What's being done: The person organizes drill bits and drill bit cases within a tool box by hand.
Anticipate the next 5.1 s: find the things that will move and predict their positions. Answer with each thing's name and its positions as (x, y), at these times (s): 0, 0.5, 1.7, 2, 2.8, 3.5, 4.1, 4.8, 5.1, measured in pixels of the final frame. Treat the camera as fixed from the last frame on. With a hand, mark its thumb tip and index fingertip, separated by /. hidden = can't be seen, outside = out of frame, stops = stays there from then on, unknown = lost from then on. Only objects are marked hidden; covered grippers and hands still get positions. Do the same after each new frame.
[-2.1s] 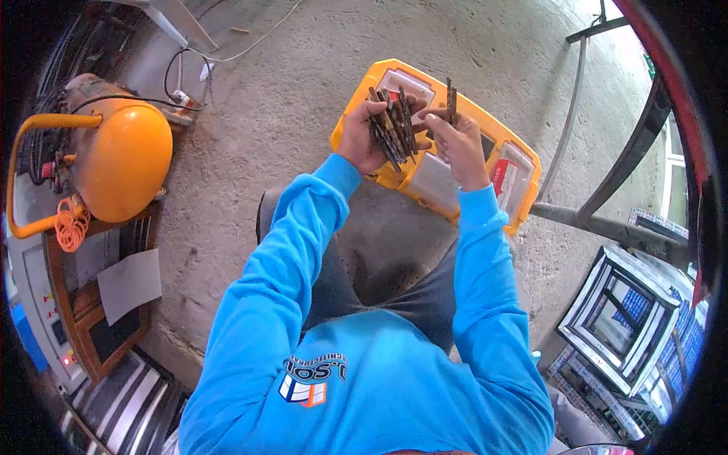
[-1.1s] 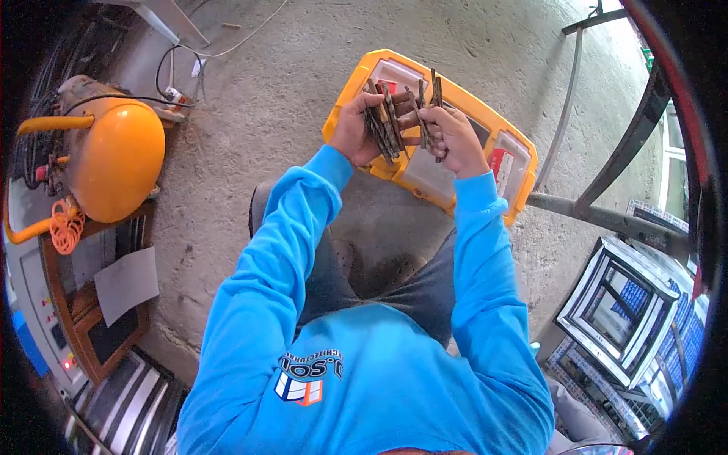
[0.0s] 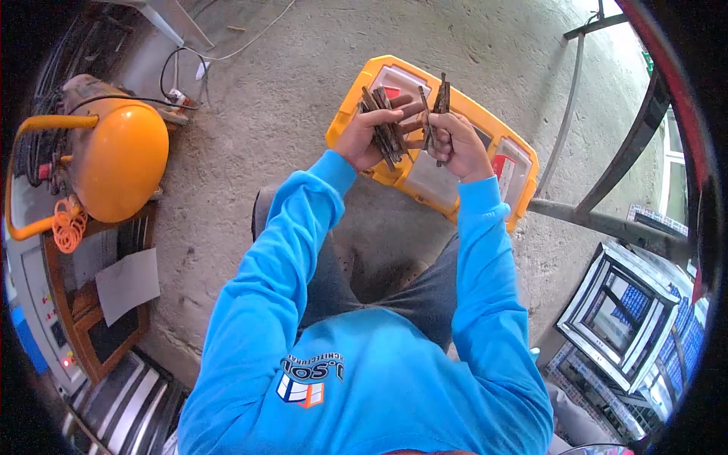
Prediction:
bunch of metal drill bits: (384, 126) (385, 129) (385, 130) (385, 127) (382, 122) (385, 125) (387, 126) (390, 126) (403, 117)
left hand: (399, 110)/(413, 98) (381, 99)/(410, 98) (378, 98)/(403, 97) (375, 92)/(401, 92) (336, 84)/(402, 94) (337, 83)/(402, 92) (342, 81)/(401, 89) (343, 81)/(398, 87) (368, 77)/(419, 100)
right hand: (434, 115)/(437, 125) (442, 109)/(429, 116) (400, 142)/(403, 142) (417, 129)/(414, 134) (422, 108)/(416, 117) (402, 117)/(410, 132) (404, 122)/(406, 133) (403, 123)/(399, 125) (394, 129)/(400, 120)

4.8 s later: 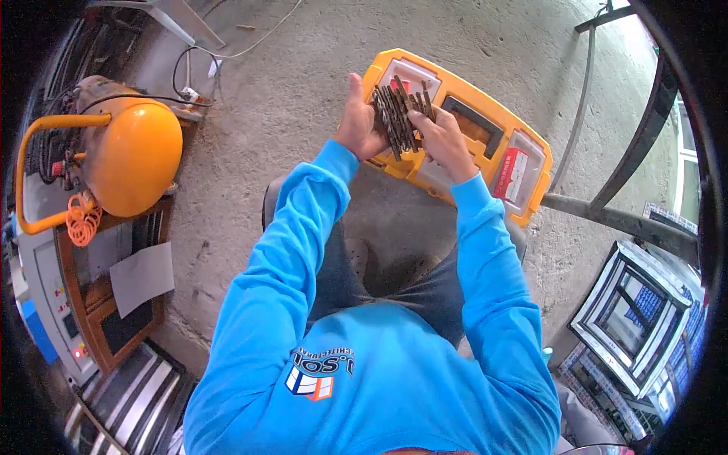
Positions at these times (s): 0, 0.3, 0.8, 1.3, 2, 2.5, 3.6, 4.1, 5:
bunch of metal drill bits: (399, 118) (411, 109) (463, 106) (448, 145) (550, 188) (474, 195) (451, 171) (469, 160) (450, 121)
plain red drill bit case: (402, 86) (402, 86) (402, 86) (418, 111) (421, 127) (427, 125) (429, 129) (440, 136) (416, 106)
left hand: (350, 74)/(407, 80) (374, 69)/(428, 92) (414, 115)/(380, 76) (412, 101)/(401, 81) (526, 178)/(508, 130) (429, 95)/(424, 95) (423, 98)/(421, 99) (433, 105)/(430, 103) (401, 81)/(399, 85)
right hand: (412, 115)/(408, 117) (402, 121)/(409, 112) (456, 104)/(452, 113) (442, 154)/(438, 156) (554, 194)/(539, 179) (470, 204)/(469, 207) (446, 144)/(436, 162) (472, 124)/(467, 145) (449, 137)/(458, 142)

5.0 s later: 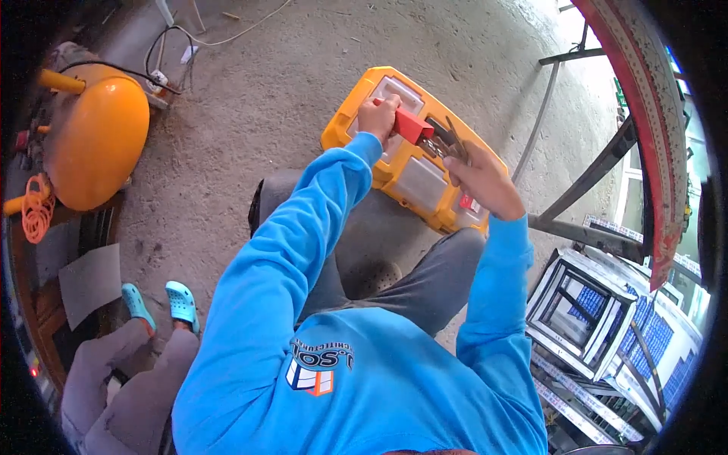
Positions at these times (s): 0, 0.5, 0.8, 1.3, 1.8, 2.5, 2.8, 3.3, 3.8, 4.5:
bunch of metal drill bits: (447, 144) (455, 125) (470, 117) (475, 108) (454, 108) (470, 115) (451, 129) (457, 127) (453, 117) (443, 118)
plain red drill bit case: (409, 125) (419, 134) (413, 126) (415, 128) (418, 127) (423, 137) (419, 153) (412, 133) (408, 112) (402, 109)
left hand: (397, 100)/(393, 102) (411, 108)/(408, 115) (404, 103)/(405, 113) (404, 103)/(404, 110) (405, 103)/(407, 113) (419, 118)/(424, 131) (428, 126)/(430, 141) (409, 112)/(419, 124) (390, 90)/(400, 99) (387, 87)/(394, 93)
right hand: (446, 158)/(450, 162) (446, 130)/(450, 136) (464, 124)/(470, 124) (470, 121)/(477, 111) (455, 118)/(459, 113) (460, 106)/(455, 110) (439, 123)/(435, 123) (440, 111)/(437, 115) (478, 102)/(455, 104) (461, 114)/(461, 118)

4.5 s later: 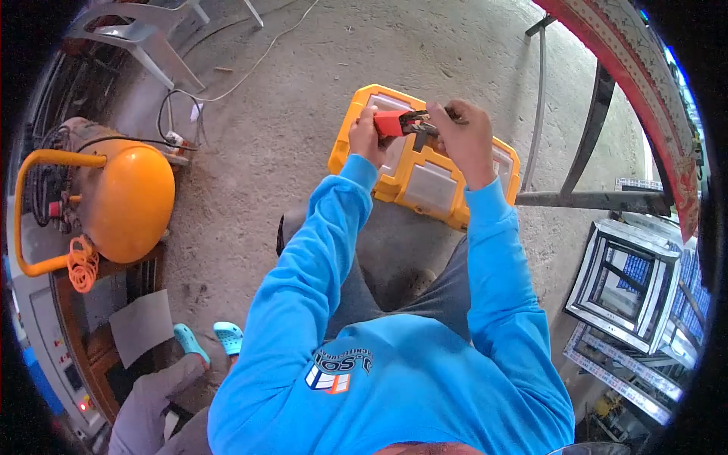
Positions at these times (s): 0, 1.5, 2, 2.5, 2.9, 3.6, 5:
bunch of metal drill bits: (419, 123) (397, 118) (386, 139) (397, 135) (397, 136) (382, 131) hidden
red case cover with white label: (490, 173) (490, 173) (490, 173) (490, 173) (490, 173) (485, 179) (423, 152)
left hand: (370, 106)/(380, 110) (358, 111)/(377, 112) (365, 113)/(380, 113) (365, 115)/(381, 113) (373, 112)/(392, 110) (366, 103)/(379, 109) (388, 105)/(369, 98)
right hand: (432, 114)/(437, 117) (422, 108)/(427, 105) (412, 131)/(414, 125) (413, 148)/(411, 138) (406, 137)/(409, 132) (484, 168)/(498, 143) (422, 158)/(430, 135)

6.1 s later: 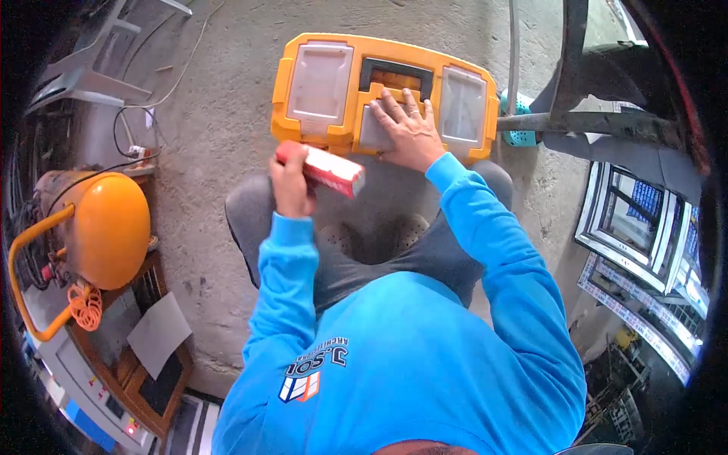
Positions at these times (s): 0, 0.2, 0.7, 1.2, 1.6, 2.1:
plain red drill bit case: (290, 154) (334, 181) hidden hidden hidden hidden
red case cover with white label: (333, 172) (374, 203) hidden hidden hidden hidden
yellow toolbox: (387, 98) (383, 95) (388, 92) (386, 96) (385, 98) (390, 20)
left hand: (305, 148)/(298, 144) (349, 174)/(346, 173) (344, 93)/(328, 84) (354, 164)/(352, 157) (363, 130)/(369, 137) (379, 32)/(373, 55)
right hand: (387, 154)/(375, 102) (392, 145)/(377, 89) (402, 113)/(388, 62) (394, 142)/(382, 91) (414, 165)/(407, 116) (422, 71)/(410, 25)

